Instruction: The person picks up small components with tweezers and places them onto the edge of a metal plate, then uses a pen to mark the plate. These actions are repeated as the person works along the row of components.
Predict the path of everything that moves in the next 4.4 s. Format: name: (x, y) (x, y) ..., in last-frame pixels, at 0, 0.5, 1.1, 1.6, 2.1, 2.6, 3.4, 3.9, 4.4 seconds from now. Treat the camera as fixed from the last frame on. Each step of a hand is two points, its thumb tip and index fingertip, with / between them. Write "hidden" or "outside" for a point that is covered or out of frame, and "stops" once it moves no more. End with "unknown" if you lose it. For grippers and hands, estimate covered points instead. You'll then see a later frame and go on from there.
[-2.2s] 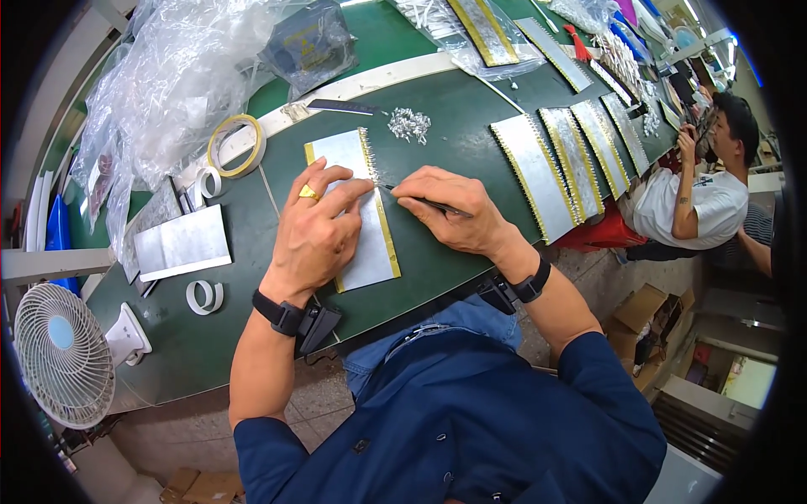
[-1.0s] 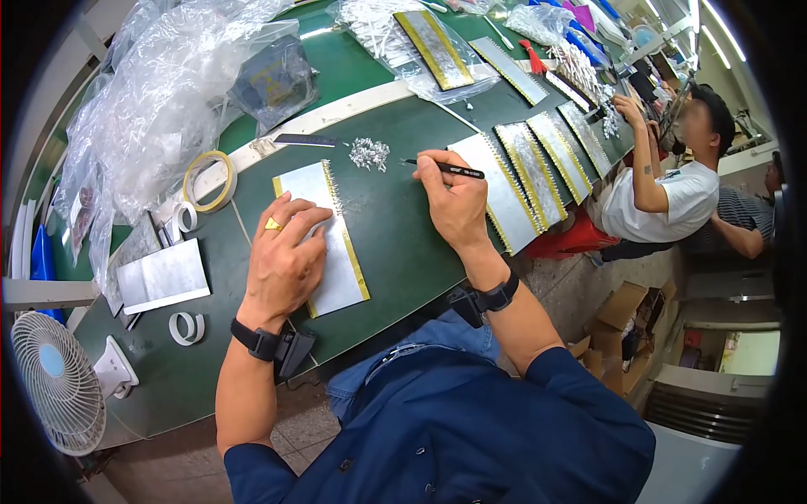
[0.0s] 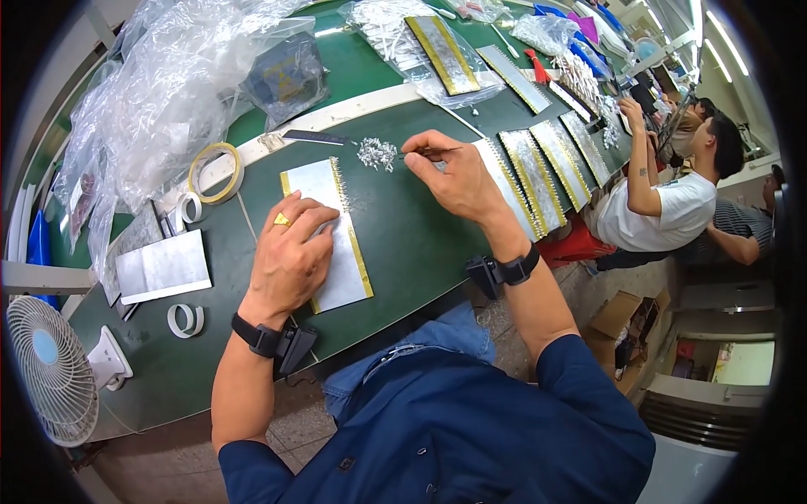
black tweezers: (426, 155) (425, 137) (421, 182) (389, 170) (377, 165) (375, 168) (438, 157) (428, 149) (425, 151)
left hand: (326, 234)/(323, 242) (325, 239)/(325, 242) (328, 237)/(323, 245) (324, 237)/(316, 252) (321, 235)/(311, 251) (322, 250)/(318, 252) (320, 231)/(315, 247) stops
right hand: (408, 157)/(408, 151) (405, 152)/(408, 152) (395, 188)/(393, 199) (365, 181)/(367, 190) (354, 178)/(360, 191) (351, 180)/(356, 191) (412, 160)/(414, 168) (403, 152)/(405, 168) (402, 153)/(404, 172)

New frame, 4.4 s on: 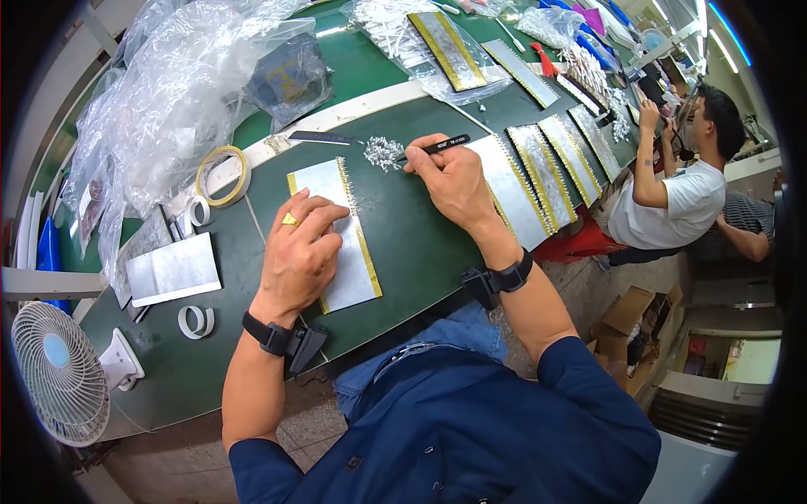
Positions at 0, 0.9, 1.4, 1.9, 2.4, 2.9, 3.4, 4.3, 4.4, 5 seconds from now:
black tweezers: (432, 149) (393, 259) (393, 259) (391, 259) (439, 201) (434, 161) (430, 164) (402, 256) stops
right hand: (409, 151)/(412, 170) (392, 263)/(370, 242) (391, 261)/(368, 242) (387, 258)/(369, 243) (410, 198)/(409, 189) (408, 161)/(409, 159) (404, 164)/(405, 160) (399, 259)/(378, 241) stops

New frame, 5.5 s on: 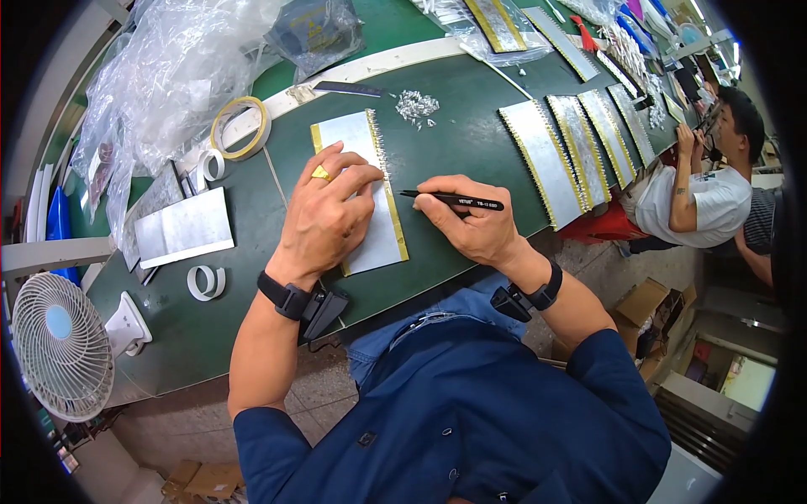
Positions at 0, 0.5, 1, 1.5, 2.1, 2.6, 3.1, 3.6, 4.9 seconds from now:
black tweezers: (453, 199) (452, 195) (457, 158) (447, 151) (450, 157) (455, 161) (448, 167) (449, 192) (449, 152)
left hand: (366, 193)/(367, 201) (364, 192)/(369, 194) (369, 195)/(362, 212) (369, 198)/(360, 213) (375, 202)/(375, 204) (380, 203)/(356, 214) (380, 199)/(369, 205) (375, 195)/(368, 202) (367, 199)/(363, 196)
right hand: (419, 206)/(419, 190) (421, 197)/(418, 185) (431, 160)/(425, 163) (429, 151)/(421, 157) (422, 166)/(419, 183) (432, 162)/(423, 162) (429, 167)/(415, 167) (418, 196)/(413, 183) (425, 163)/(421, 167)

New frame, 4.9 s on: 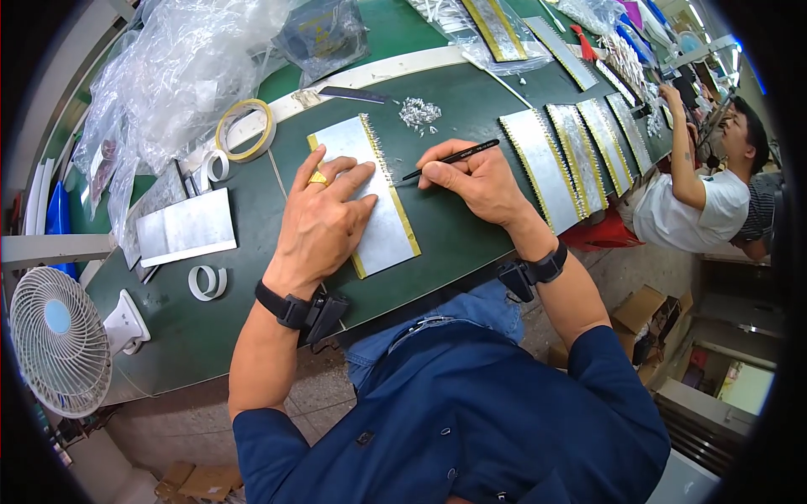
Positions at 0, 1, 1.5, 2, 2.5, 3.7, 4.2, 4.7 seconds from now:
black tweezers: (450, 159) (447, 162) (462, 147) (458, 159) (450, 165) (436, 175) (455, 213) (448, 222)
left hand: (369, 203)/(365, 201) (371, 208)/(359, 226) (369, 195)/(357, 215) (367, 196)/(363, 209) (364, 196)/(354, 202) (356, 208)/(333, 210) (376, 194)/(357, 200) (356, 195)/(355, 202)
right hand: (427, 170)/(422, 173) (421, 173)/(415, 173) (431, 155)/(428, 158) (430, 167)/(431, 170) (423, 172)/(421, 165) (411, 179)/(411, 171) (435, 204)/(428, 192) (433, 217)/(419, 205)

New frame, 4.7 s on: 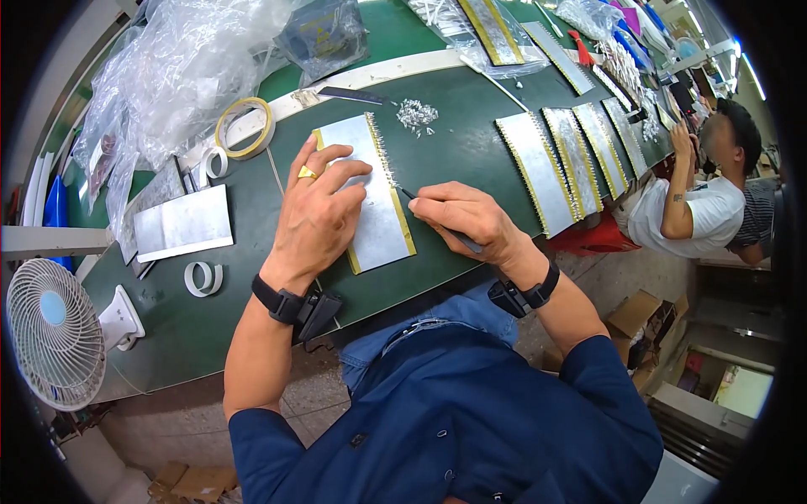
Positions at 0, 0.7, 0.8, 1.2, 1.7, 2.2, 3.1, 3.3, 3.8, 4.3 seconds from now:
black tweezers: (443, 222) (437, 223) (438, 223) (437, 221) (476, 161) (460, 137) (439, 227) (435, 231) stops
left hand: (352, 195)/(351, 201) (357, 207)/(356, 216) (359, 209)/(356, 219) (364, 219)/(361, 225) (361, 209)/(353, 222) (357, 206)/(351, 217) (358, 206)/(351, 221) (358, 207)/(353, 223) (362, 210)/(360, 222) (365, 211)/(357, 229)
right hand: (428, 218)/(414, 205) (427, 222)/(412, 207) (428, 222)/(412, 207) (422, 219)/(412, 206) (447, 157)/(446, 150) (434, 132)/(438, 136) (430, 220)/(417, 206) (431, 231)/(414, 213) stops

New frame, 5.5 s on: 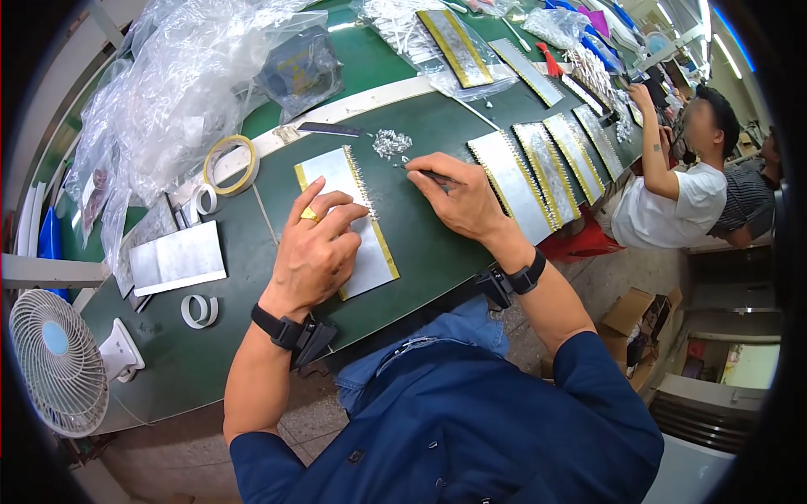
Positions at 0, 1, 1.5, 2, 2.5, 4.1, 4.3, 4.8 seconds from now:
black tweezers: (432, 175) (417, 256) (413, 260) (412, 261) (457, 185) (454, 173) stops
left hand: (345, 235)/(343, 248) (358, 239)/(356, 249) (359, 242)/(358, 248) (358, 244)/(360, 247) (354, 233)/(356, 243) stops
right hand: (413, 181)/(409, 169) (402, 253)/(394, 241) (403, 260)/(392, 243) (404, 261)/(391, 243) (429, 186)/(429, 174) (429, 166)/(428, 160) stops

